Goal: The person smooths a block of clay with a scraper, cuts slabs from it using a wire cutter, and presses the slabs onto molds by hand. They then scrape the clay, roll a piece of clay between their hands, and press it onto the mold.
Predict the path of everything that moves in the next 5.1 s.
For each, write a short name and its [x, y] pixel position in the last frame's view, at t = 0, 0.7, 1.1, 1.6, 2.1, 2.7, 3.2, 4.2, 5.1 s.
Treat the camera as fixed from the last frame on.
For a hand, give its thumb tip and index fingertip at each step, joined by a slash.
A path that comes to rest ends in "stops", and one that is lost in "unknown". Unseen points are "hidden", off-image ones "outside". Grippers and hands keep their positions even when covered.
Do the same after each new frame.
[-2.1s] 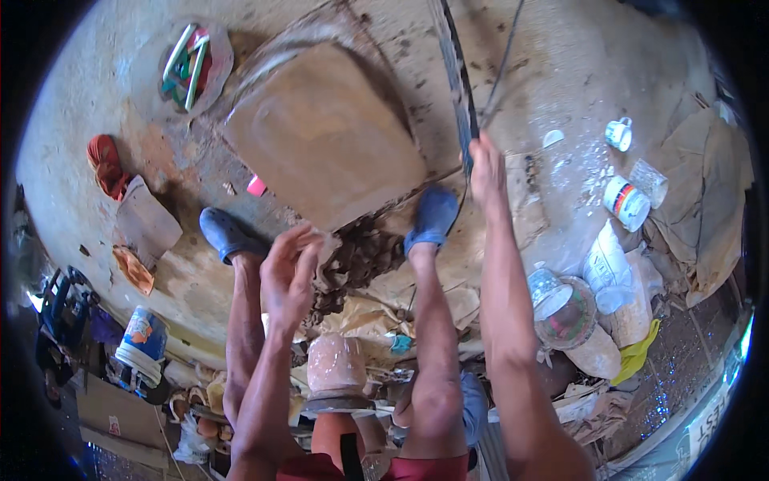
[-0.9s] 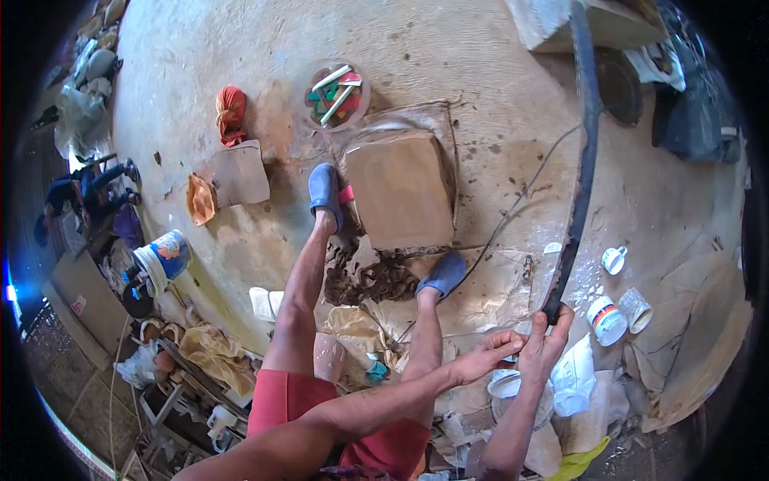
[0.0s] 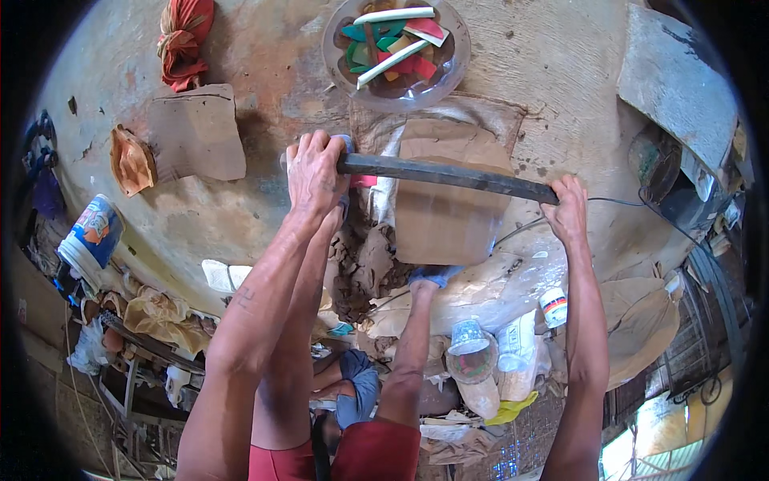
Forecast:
dark bow-shaped wire clay cutter: [447, 176] [422, 170] [425, 171] [430, 177] [435, 175] [432, 162] [438, 199] [432, 277] [529, 179]
left hand: [334, 173]/[343, 154] [315, 180]/[327, 157] [320, 185]/[329, 164] [324, 184]/[335, 164] [325, 178]/[334, 163] [323, 170]/[330, 151] [341, 200]/[349, 182] [362, 263]/[372, 246] [407, 273]/[403, 270]
right hand: [547, 203]/[550, 190] [532, 196]/[522, 172] [534, 191]/[523, 170] [535, 198]/[527, 178] [535, 190]/[527, 171] [534, 184]/[529, 169] [526, 222]/[526, 206] [481, 298]/[485, 287] [490, 238]/[508, 235]

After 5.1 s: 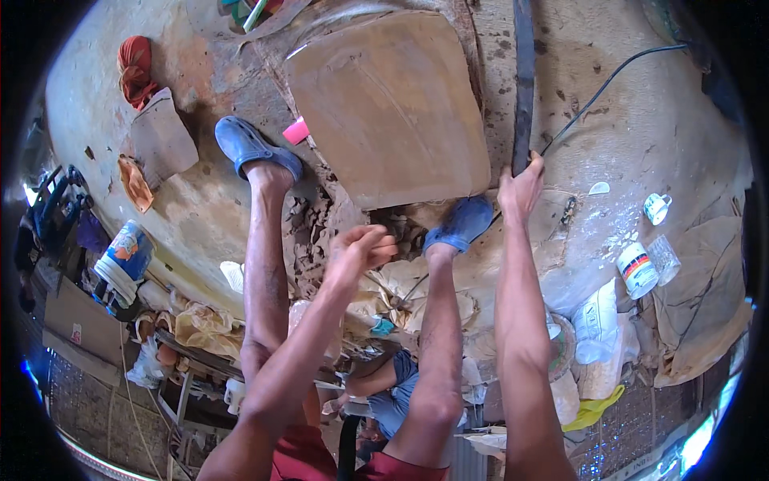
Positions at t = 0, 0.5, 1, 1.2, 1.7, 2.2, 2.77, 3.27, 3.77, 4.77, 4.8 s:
rectangular brown clay slab: [390, 111] [390, 112] [367, 108] [347, 96] [104, 330] [71, 357] [103, 339] [118, 218] [142, 179] [148, 161] [149, 158]
left hand: [376, 226]/[380, 226] [369, 203]/[375, 201] [398, 214]/[391, 147] [410, 227]/[423, 167] [173, 442]/[148, 380] [80, 371]/[79, 344] [130, 339]/[132, 313] [122, 230]/[125, 212] [132, 200]/[133, 187] [132, 189]/[132, 179] [135, 186]/[134, 177]
right hand: [508, 166]/[533, 157] [440, 183]/[445, 188] [430, 187]/[442, 209] [432, 187]/[445, 214] [366, 275]/[361, 240] [158, 299]/[174, 263] [146, 317]/[159, 306] [124, 204]/[130, 192] [138, 167]/[146, 155] [141, 158]/[147, 139] [142, 156]/[150, 137]

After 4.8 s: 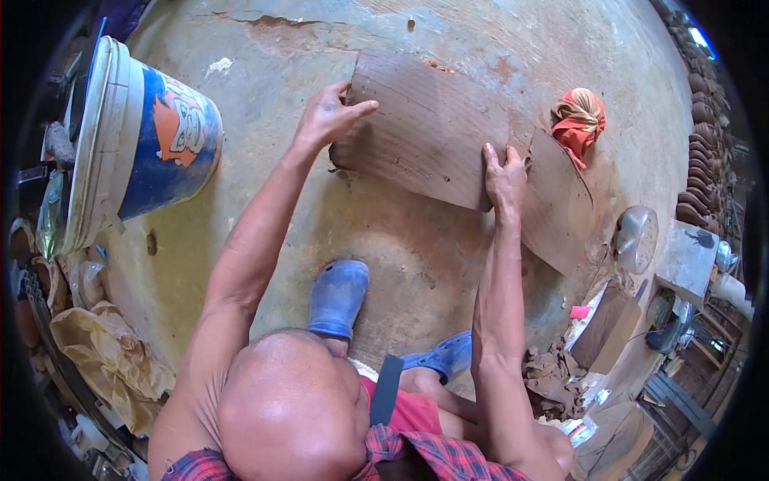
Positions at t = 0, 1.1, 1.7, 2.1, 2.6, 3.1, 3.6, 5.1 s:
rectangular brown clay slab: [427, 130] [413, 239] [415, 243] [415, 240] [418, 224] [413, 237] [437, 276] [449, 294]
orange terracotta mold: [440, 67] [449, 175] [492, 261] stops
left hand: [366, 109]/[349, 91] [356, 232]/[349, 211] [365, 208]/[348, 177] [344, 192]/[334, 153] [206, 388]/[179, 247] [374, 193]/[346, 165] [415, 233]/[405, 190] [416, 271]/[434, 233]
right hand: [479, 140]/[495, 143] [462, 267]/[475, 244] [467, 249]/[483, 230] [469, 246]/[481, 234] [463, 229]/[483, 228] [474, 241]/[484, 229] [487, 287]/[498, 273] [477, 312]/[498, 299]

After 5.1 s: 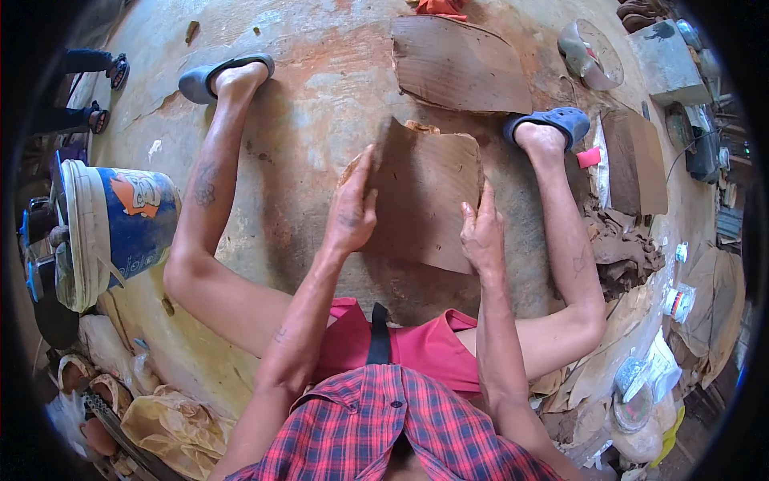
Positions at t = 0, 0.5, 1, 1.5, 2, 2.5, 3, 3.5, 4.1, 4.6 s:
left hand: [370, 191]/[361, 146] [370, 188]/[350, 134] [373, 194]/[353, 137] [365, 199]/[353, 143] [358, 186]/[336, 138] [334, 194]/[336, 174] [312, 210]/[336, 194] [309, 212]/[333, 195] [306, 197]/[327, 180] [306, 188]/[327, 171]
right hand: [468, 205]/[486, 183] [453, 182]/[478, 135] [396, 167]/[428, 121] [398, 174]/[425, 117] [364, 187]/[373, 158] [366, 192]/[380, 164] [320, 200]/[348, 139] [331, 162]/[394, 112] [339, 184]/[376, 126] [338, 228]/[332, 172]

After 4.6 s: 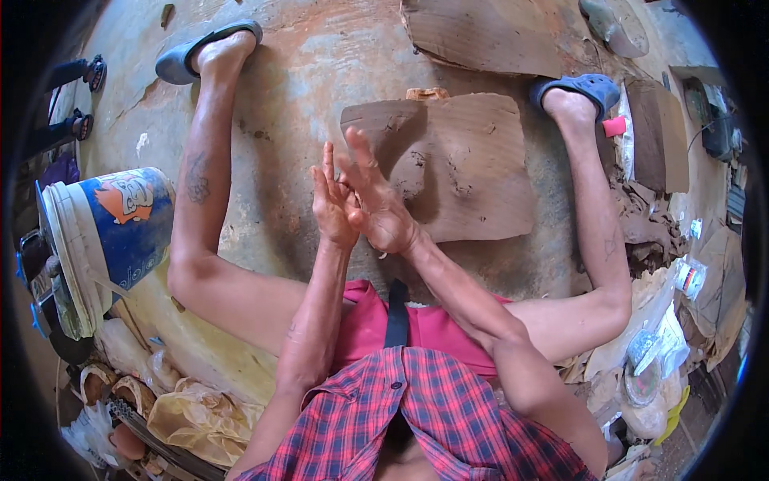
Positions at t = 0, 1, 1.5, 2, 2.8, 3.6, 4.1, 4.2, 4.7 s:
left hand: [311, 168]/[333, 144] [309, 158]/[334, 133] [310, 172]/[334, 144] [320, 143]/[345, 124] [325, 134]/[351, 117] [330, 159]/[351, 136] [325, 170]/[340, 144] [326, 167]/[342, 140] [378, 182]/[349, 162]
right hand: [352, 214]/[339, 150] [402, 198]/[442, 139] [456, 177]/[505, 140] [510, 154]/[485, 111] [470, 98]/[433, 111] [499, 139]/[483, 112] [481, 171]/[495, 141] [467, 161]/[492, 137] [566, 195]/[577, 178]

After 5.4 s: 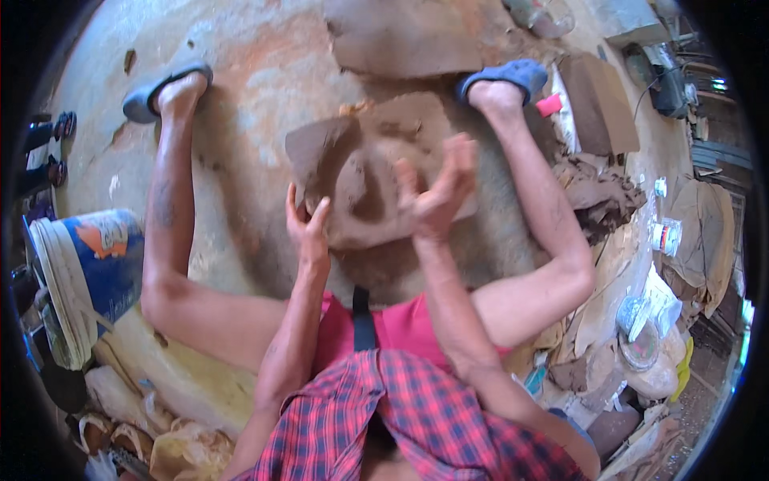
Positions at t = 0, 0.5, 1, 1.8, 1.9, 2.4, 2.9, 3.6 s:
left hand: [326, 205]/[295, 190] [347, 212]/[314, 191] [345, 205]/[310, 190] [339, 196]/[306, 183] [341, 195]/[309, 182] [337, 192]/[309, 181] [338, 189]/[309, 175] [339, 186]/[308, 173]
right hand: [408, 169]/[454, 146] [431, 204]/[475, 185] [437, 193]/[472, 175] [433, 172]/[468, 168] [434, 169]/[469, 167] [426, 158]/[463, 159] [420, 149]/[470, 137] [407, 134]/[468, 108]

